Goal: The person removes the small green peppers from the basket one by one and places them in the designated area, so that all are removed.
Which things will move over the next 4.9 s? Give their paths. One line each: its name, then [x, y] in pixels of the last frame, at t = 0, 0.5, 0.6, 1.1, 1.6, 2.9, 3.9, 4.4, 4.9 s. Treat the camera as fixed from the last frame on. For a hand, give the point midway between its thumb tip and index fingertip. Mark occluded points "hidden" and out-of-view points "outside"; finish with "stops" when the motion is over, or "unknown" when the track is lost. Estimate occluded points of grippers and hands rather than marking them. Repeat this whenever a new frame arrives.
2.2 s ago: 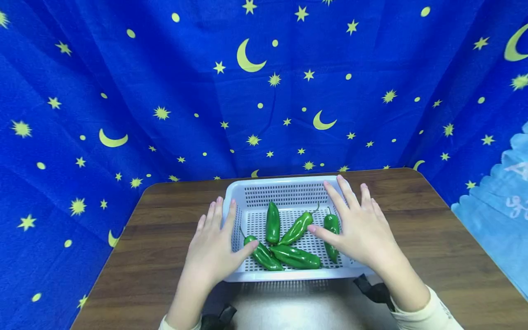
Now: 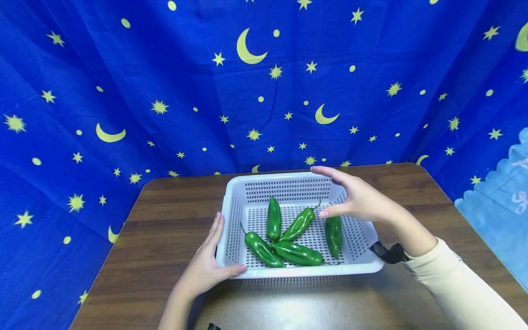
light green pepper: [299, 225] [299, 225] [299, 225] [299, 225] [299, 225] [301, 224] [303, 202] [310, 188] [335, 168]
right hand: [313, 191] [319, 197] [320, 199] [306, 206] [300, 218] [303, 224] [303, 206] [310, 191] [335, 172]

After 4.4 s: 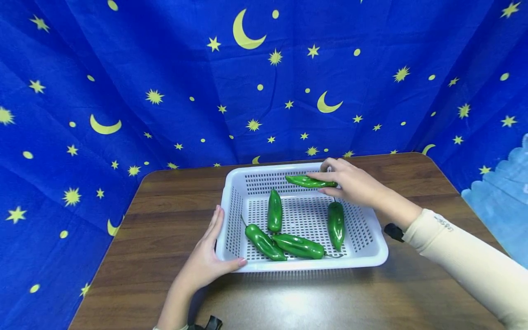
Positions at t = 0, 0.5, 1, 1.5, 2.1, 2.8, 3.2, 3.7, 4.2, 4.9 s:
light green pepper: [311, 182] [338, 160] [382, 162] [392, 189] [390, 202] [391, 204] [382, 202] stops
right hand: [312, 184] [338, 164] [379, 161] [390, 188] [388, 202] [388, 196] [379, 171] [334, 161] [291, 169] [270, 198]

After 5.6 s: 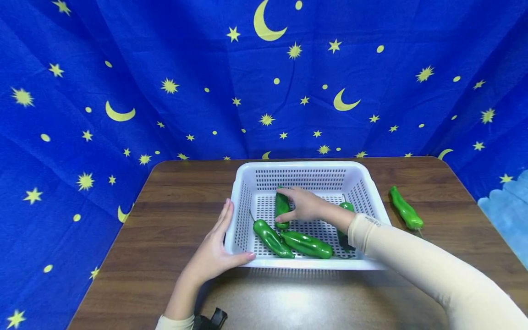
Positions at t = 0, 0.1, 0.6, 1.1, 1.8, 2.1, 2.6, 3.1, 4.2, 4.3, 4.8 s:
short dark green pepper: [282, 209] [282, 209] [279, 209] [279, 207] [294, 187] [305, 181] [320, 174] [349, 169] [403, 175] [402, 179] [398, 199]
right hand: [273, 204] [273, 205] [268, 205] [269, 204] [285, 188] [296, 182] [310, 174] [339, 167] [395, 171] [395, 174] [390, 194]

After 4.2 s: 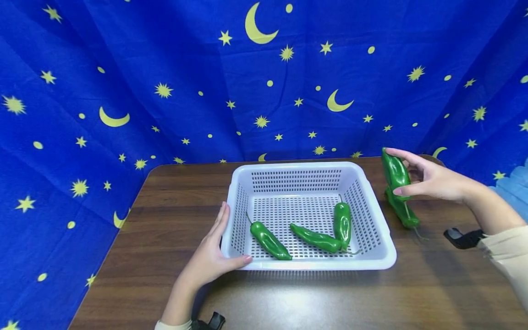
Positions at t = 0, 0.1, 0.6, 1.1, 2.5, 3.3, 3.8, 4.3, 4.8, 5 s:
short dark green pepper: [396, 174] [396, 178] [392, 198] [392, 218] [397, 220] stops
right hand: [388, 170] [389, 174] [385, 193] [383, 214] [390, 202] [370, 166] [337, 166] [299, 177] [276, 190] [270, 199]

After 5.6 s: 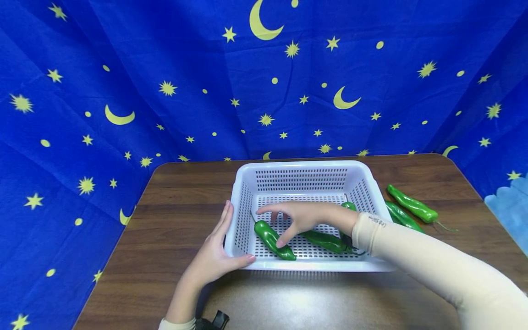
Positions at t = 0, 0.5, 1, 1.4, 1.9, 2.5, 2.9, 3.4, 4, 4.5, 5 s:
long dark green pepper: [274, 240] [274, 242] [274, 242] [275, 241] [272, 226] [285, 200] [304, 190] [334, 178] [377, 177] [409, 183] [444, 196]
right hand: [264, 228] [261, 242] [261, 244] [262, 242] [261, 225] [275, 195] [295, 185] [325, 170] [369, 167] [403, 174] [438, 185]

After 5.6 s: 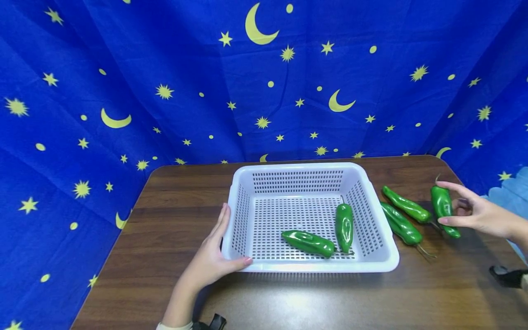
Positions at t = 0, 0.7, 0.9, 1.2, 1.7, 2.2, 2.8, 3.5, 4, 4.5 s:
long dark green pepper: [444, 211] [439, 223] stops
right hand: [438, 202] [429, 213] [427, 215] [427, 216] [431, 207] [405, 178] [350, 171] [315, 195] [296, 209] [287, 219]

